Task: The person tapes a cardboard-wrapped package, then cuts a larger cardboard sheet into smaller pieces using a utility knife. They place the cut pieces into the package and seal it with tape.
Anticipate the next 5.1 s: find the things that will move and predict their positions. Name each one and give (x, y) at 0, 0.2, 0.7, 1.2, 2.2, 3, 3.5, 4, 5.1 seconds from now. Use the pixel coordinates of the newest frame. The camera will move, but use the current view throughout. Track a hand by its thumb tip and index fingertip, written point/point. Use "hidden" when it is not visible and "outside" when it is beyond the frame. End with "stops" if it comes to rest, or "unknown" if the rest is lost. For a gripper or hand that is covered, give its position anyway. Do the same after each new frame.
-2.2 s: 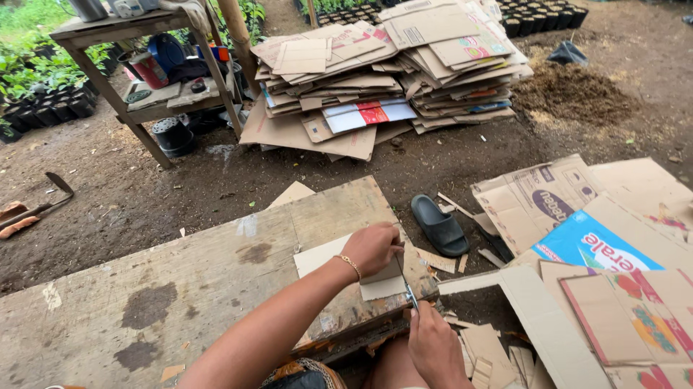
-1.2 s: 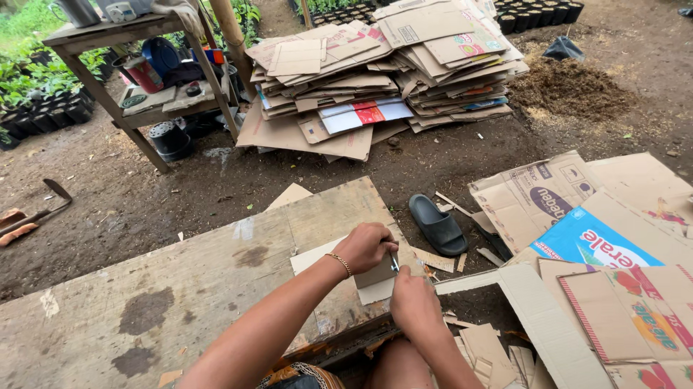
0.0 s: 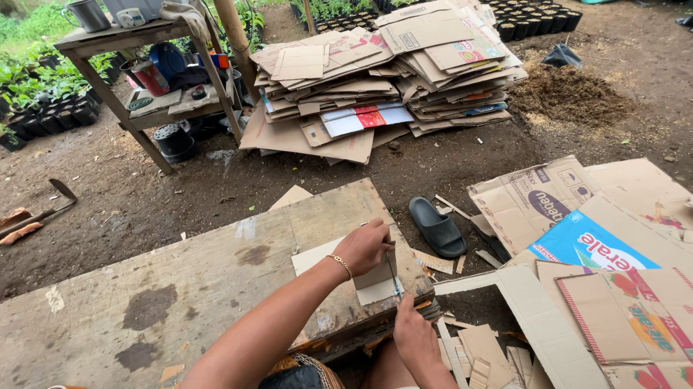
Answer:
white utility knife: (400, 290) (399, 299) (401, 297) (393, 276) (399, 307) (407, 319) (404, 324) (405, 297) (257, 323)
creased cardboard rectangle: (375, 280) (374, 280) (375, 281) (375, 284) (375, 291) (374, 294) (374, 296) (378, 282) (291, 250)
left hand: (389, 247)/(383, 242) (387, 244)/(383, 242) (388, 257)/(387, 251) (389, 261)/(393, 259) (386, 260)/(383, 257) (391, 265)/(387, 254) (396, 249)/(368, 252) (416, 249)/(395, 238) (331, 198)/(301, 194)
right hand: (402, 307)/(407, 310) (405, 316)/(409, 316) (407, 309)/(415, 311) (407, 297)/(409, 292) (409, 328)/(411, 322) (416, 332)/(421, 339) (411, 340)/(418, 343) (407, 307)/(414, 313) (328, 285)/(339, 286)

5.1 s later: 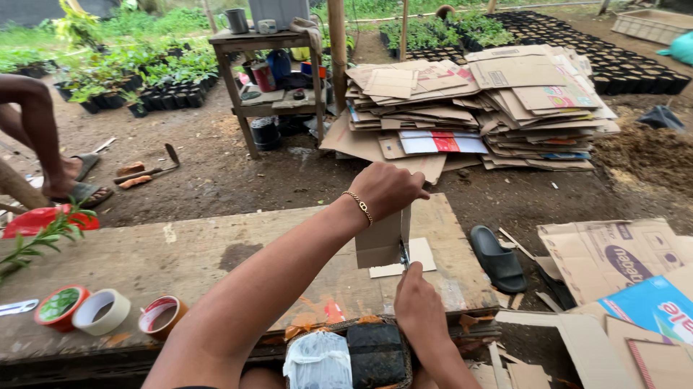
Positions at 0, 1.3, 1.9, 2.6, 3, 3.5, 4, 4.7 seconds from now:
white utility knife: (405, 257) (420, 310) (403, 291) stops
creased cardboard rectangle: (381, 236) (378, 155) (276, 288) (306, 281) (254, 311) (337, 320) (366, 342) (370, 340)
thin cardboard strip: (406, 221) (406, 152) (395, 181) (383, 209) (326, 267) stops
left hand: (427, 198)/(401, 189) (418, 101)/(389, 97) (253, 267)/(229, 268) (280, 235)/(249, 223) (208, 270)/(204, 279) (300, 276)/(307, 284) outside/(342, 302) outside/(342, 310)
right hand: (403, 276)/(411, 280) (421, 325)/(428, 318) (411, 299)/(411, 283) (372, 230)/(371, 243) (337, 237)/(347, 242) (359, 355)/(328, 310) (377, 371)/(358, 323) (392, 328)/(369, 321)

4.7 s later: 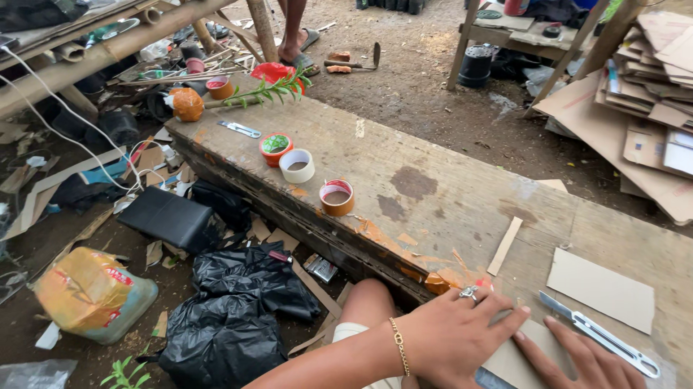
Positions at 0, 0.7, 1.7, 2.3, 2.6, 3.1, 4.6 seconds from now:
creased cardboard rectangle: (525, 354) (521, 334) (526, 353) (505, 363) (541, 385) (521, 382) (529, 377)
taped cardboard package: (493, 378) (474, 344) (504, 378) (504, 370) outside outside (514, 379)
left hand: outside/(522, 309) (473, 377)/(439, 282) outside/(454, 313) (471, 379)/(488, 326) outside/(519, 326) (489, 361)/(510, 326) (454, 381)/(463, 283)
right hand: (550, 357)/(525, 331) (549, 360)/(540, 323) outside/(533, 341) outside/(514, 348) outside/(645, 342) outside/(547, 355) outside/(568, 374)

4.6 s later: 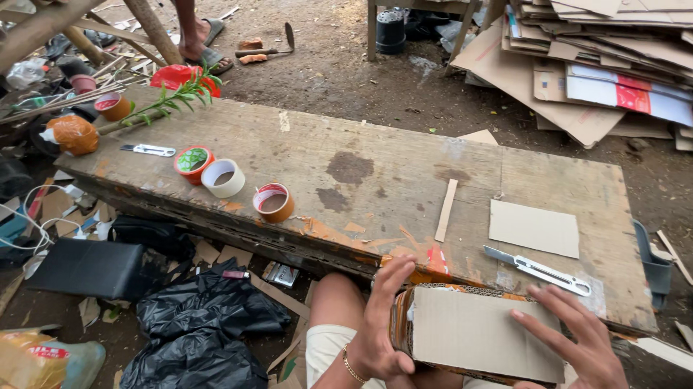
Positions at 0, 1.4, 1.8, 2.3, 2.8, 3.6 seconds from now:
creased cardboard rectangle: (484, 334) (486, 337) (485, 335) (458, 316) (452, 298) (446, 293)
taped cardboard package: (471, 340) (496, 346) (488, 343) (457, 331) (452, 311) (447, 313)
left hand: (415, 366)/(408, 262) (440, 383)/(425, 269) (440, 376)/(426, 270) (428, 328)/(431, 279) (413, 298)/(418, 260) (412, 293)/(415, 252)
right hand: (512, 377)/(518, 317) outside/(542, 296) (511, 386)/(548, 293) (486, 315)/(486, 272) (479, 309)/(466, 291) (448, 310)/(437, 283)

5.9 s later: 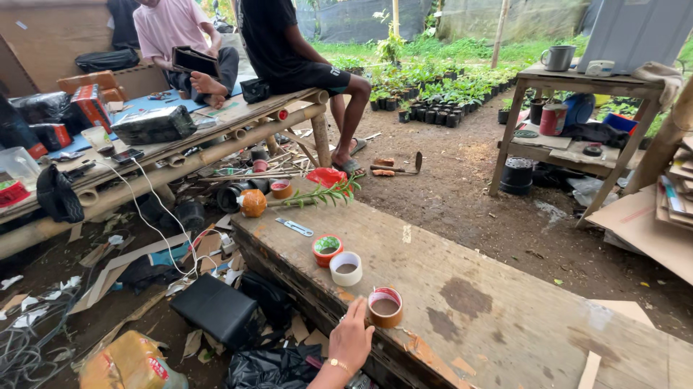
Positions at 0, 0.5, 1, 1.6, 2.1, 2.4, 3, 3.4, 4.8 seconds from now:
brown packing tape roll: (384, 307) (385, 308) (421, 299) (530, 374) (506, 365) (532, 367) (518, 357) (484, 340) (510, 350)
left hand: (374, 328)/(365, 297) (381, 332)/(371, 292) (422, 332)/(415, 316) outside/(509, 381) outside/(469, 331) outside/(489, 344) outside/(465, 322) (460, 365)/(431, 316) (446, 337)/(447, 337)

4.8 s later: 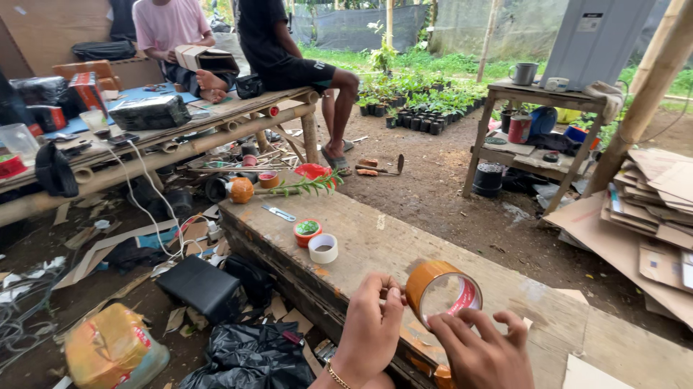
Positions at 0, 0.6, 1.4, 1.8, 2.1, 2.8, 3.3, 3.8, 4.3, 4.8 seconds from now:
brown packing tape roll: (444, 295) (483, 345) (407, 310) (417, 305) (422, 305) (427, 310) (403, 319) (407, 320) (430, 363) outside
left hand: (394, 285)/(396, 287) (408, 328)/(393, 303) (362, 325)/(357, 316) (392, 340)/(371, 326) (390, 333)/(381, 324) (390, 331)/(392, 333) (358, 344)/(357, 339) (379, 319)/(377, 304) (389, 334)/(392, 336) (447, 360)/(451, 365)
right hand: (445, 334)/(436, 317) (469, 386)/(469, 362) (410, 353)/(405, 341) (408, 347)/(406, 330) (415, 346)/(412, 327) (425, 350)/(418, 329) (412, 362)/(410, 343) (425, 362)/(420, 329) (459, 367)/(441, 351) (520, 350)/(539, 386)

